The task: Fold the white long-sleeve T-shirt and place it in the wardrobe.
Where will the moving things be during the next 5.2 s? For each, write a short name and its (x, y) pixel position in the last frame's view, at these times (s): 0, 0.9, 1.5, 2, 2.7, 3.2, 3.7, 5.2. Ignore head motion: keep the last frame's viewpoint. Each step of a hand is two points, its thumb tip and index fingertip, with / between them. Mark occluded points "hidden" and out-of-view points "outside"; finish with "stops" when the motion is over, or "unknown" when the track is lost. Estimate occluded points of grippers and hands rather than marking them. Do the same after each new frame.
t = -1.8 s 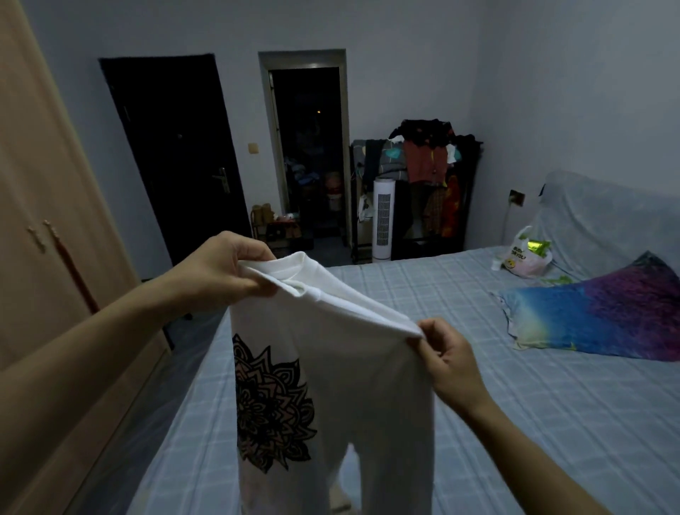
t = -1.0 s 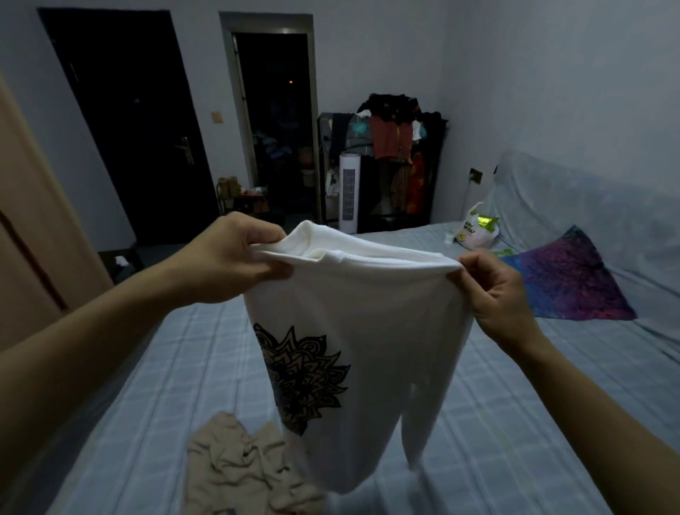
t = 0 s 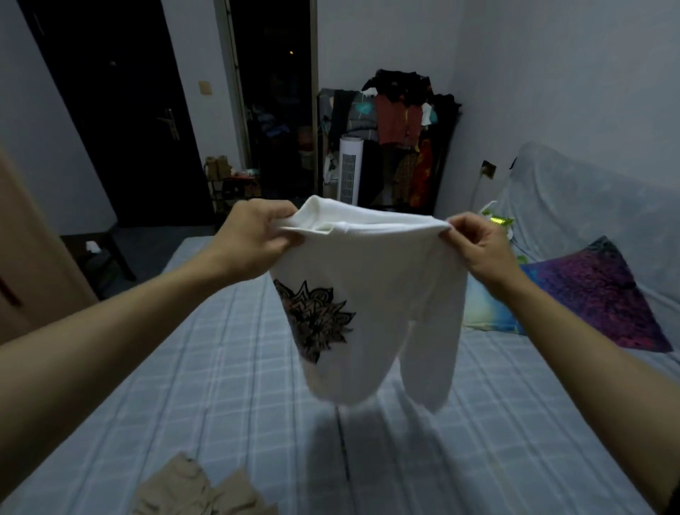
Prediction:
white long-sleeve T-shirt with mandala print: (370, 303) outside outside outside outside (357, 512) (364, 488) outside
left hand: (305, 235)/(297, 239) outside outside (300, 467)/(299, 440) (317, 422)/(313, 403) (388, 403)/(391, 391) (395, 389)/(395, 380) (468, 428)/(469, 410)
right hand: (443, 228)/(440, 232) outside outside (328, 465)/(332, 437) (344, 425)/(343, 408) (412, 408)/(416, 393) (410, 390)/(409, 383) (495, 436)/(503, 419)

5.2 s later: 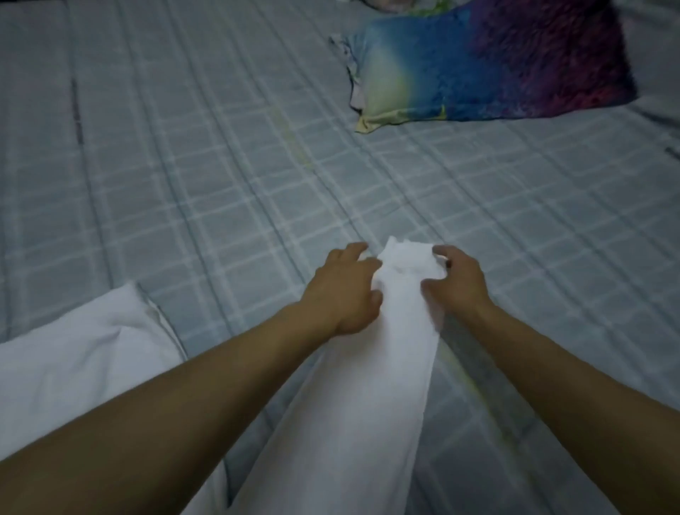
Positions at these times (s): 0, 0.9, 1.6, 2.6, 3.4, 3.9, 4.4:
white long-sleeve T-shirt with mandala print: (308, 457) (312, 453) outside outside outside outside outside
left hand: (380, 291)/(379, 256) (363, 222)/(383, 228) outside outside outside outside outside
right hand: (425, 284)/(435, 252) (398, 255)/(373, 227) (7, 381)/(13, 328) outside outside outside outside

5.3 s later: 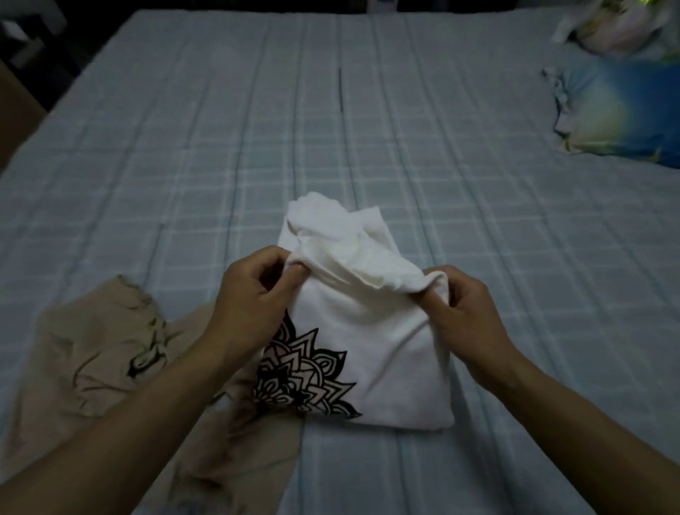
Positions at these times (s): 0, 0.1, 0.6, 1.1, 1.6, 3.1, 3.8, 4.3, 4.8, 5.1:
white long-sleeve T-shirt with mandala print: (361, 329) (353, 303) (340, 281) (341, 283) (341, 283) (356, 308) (354, 302) stops
left hand: (302, 262)/(301, 281) (295, 227)/(296, 241) (301, 228)/(293, 210) (325, 255)/(319, 220) (333, 330)/(333, 288) (298, 270)/(305, 257) (325, 298)/(325, 265) (336, 310)/(338, 277) (322, 365)/(328, 317) (316, 320)/(330, 303)
right hand: (413, 283)/(412, 289) (403, 244)/(401, 251) (359, 229)/(372, 207) (346, 280)/(349, 243) (357, 339)/(363, 297) (414, 290)/(400, 260) (365, 292)/(372, 256) (358, 311)/(365, 273) (383, 364)/(376, 300) (392, 353)/(375, 296)

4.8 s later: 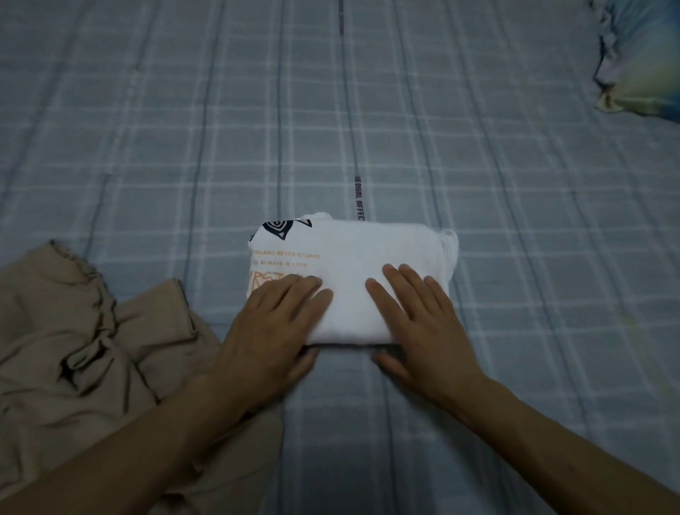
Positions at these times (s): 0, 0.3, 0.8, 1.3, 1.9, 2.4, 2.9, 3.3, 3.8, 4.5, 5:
white long-sleeve T-shirt with mandala print: (351, 281) (350, 278) (354, 301) hidden hidden hidden hidden hidden hidden hidden hidden
left hand: (308, 356)/(317, 301) (303, 305)/(320, 283) (285, 326)/(295, 291) unknown
right hand: (378, 356)/(376, 284) (388, 341)/(374, 276) (423, 355)/(394, 276) unknown

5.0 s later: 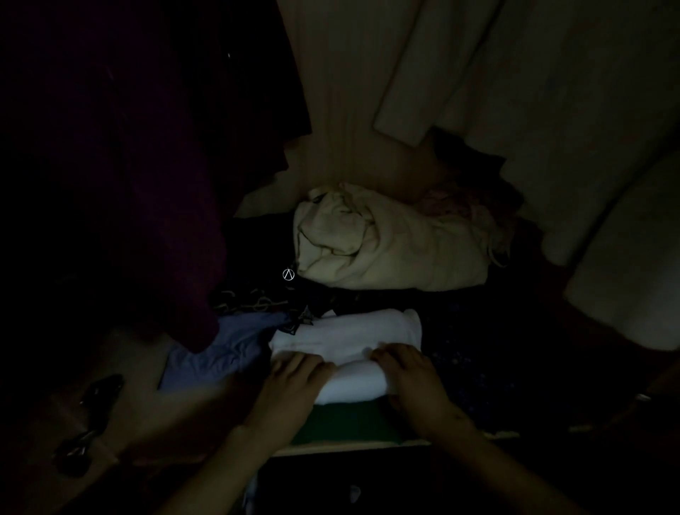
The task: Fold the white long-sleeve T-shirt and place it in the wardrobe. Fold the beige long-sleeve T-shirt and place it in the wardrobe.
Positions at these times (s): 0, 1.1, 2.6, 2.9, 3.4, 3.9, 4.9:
left hand: (309, 393)/(331, 377) (329, 361)/(323, 326) unknown
right hand: (379, 391)/(372, 357) (361, 364)/(379, 323) unknown

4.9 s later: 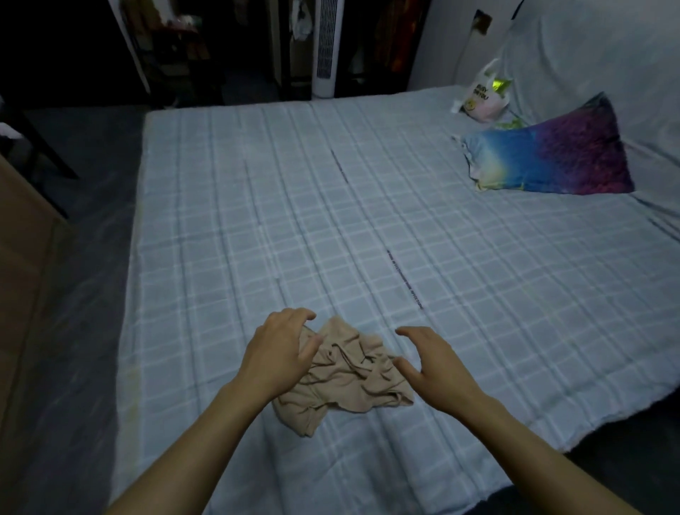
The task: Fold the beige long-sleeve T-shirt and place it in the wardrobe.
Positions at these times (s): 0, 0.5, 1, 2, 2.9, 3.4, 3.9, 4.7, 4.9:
beige long-sleeve T-shirt: (340, 374) (340, 374) (321, 371) (407, 215) outside outside outside (433, 167) outside
left hand: (319, 333)/(315, 315) (290, 323)/(293, 312) (290, 319)/(295, 317) (312, 104)/(323, 93) outside outside (453, 91)/(427, 102) outside outside
right hand: (394, 356)/(397, 327) (348, 345)/(349, 330) (346, 347)/(343, 344) (484, 158)/(486, 169) (628, 117)/(580, 48) outside outside/(670, 8) outside outside

